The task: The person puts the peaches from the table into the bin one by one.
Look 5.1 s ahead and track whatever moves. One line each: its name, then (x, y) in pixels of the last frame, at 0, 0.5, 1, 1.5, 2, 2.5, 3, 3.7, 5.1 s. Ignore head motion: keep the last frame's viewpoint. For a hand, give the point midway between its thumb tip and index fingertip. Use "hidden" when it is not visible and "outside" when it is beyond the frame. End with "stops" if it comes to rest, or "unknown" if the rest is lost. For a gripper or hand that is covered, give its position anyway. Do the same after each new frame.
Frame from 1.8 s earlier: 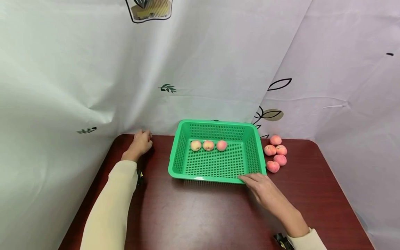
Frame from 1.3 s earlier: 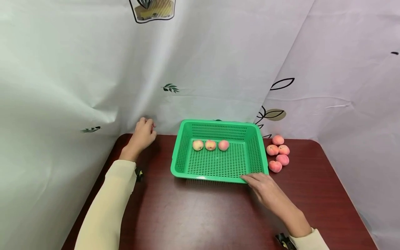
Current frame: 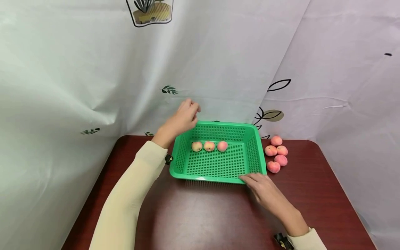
red peach: (196, 113) hidden hidden hidden hidden hidden hidden hidden (233, 146)
left hand: (194, 114) (216, 117) (229, 127) (240, 134) (241, 143) (240, 144) (236, 149) (237, 149) (239, 137)

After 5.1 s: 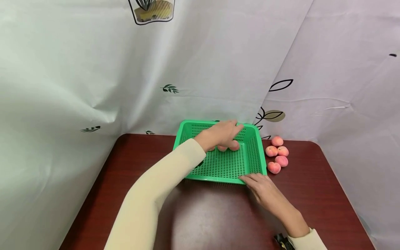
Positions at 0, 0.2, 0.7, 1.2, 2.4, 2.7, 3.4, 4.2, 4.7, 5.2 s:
pink-red peach: (274, 167) (274, 167) (274, 167) (274, 167) (274, 167) (271, 169) hidden hidden hidden (267, 149)
left hand: (239, 137) (235, 140) (215, 159) (204, 172) (193, 181) (193, 182) (190, 180) stops
right hand: (242, 184) (242, 184) (242, 184) (253, 174) (268, 167) (268, 169) (268, 169) (270, 170) (272, 166) (261, 148)

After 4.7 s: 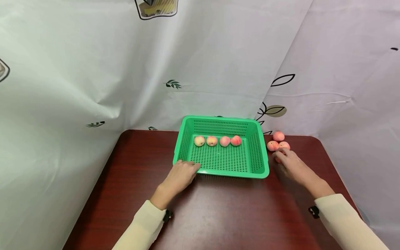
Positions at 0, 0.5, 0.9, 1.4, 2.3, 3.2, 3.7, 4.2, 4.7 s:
pink-red peach: hidden (269, 143) (252, 135) (228, 131) (199, 144) (193, 147) (192, 149) (192, 150) hidden
right hand: (274, 161) (263, 143) (245, 136) (219, 134) (192, 147) (188, 151) stops

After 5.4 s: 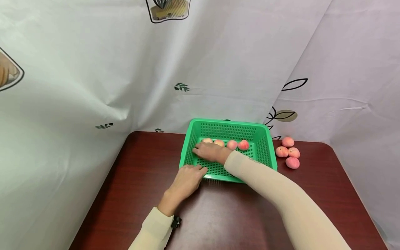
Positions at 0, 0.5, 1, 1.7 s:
right hand: (195, 155) (194, 154) (198, 141) (229, 117)

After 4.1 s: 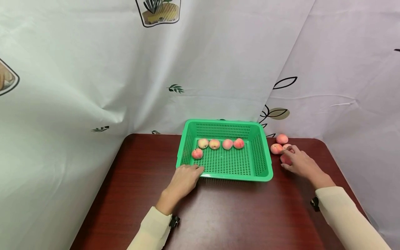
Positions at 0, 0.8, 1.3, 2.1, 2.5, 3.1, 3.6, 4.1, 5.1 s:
pink peach: (286, 159) (285, 160) (285, 161) (290, 147) (277, 139) (245, 137) (225, 143) (214, 148) (210, 154)
right hand: (282, 160) (280, 162) (282, 164) (284, 149) (270, 140) (238, 139) (218, 147) (207, 150) (206, 157)

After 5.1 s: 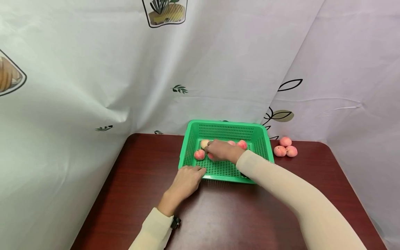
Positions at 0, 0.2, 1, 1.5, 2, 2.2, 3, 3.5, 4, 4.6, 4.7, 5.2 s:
right hand: (208, 158) (209, 157) (211, 159) (208, 150) (220, 135) (229, 129) (274, 120) (289, 131) (284, 147) (273, 152) (272, 151) (274, 156)

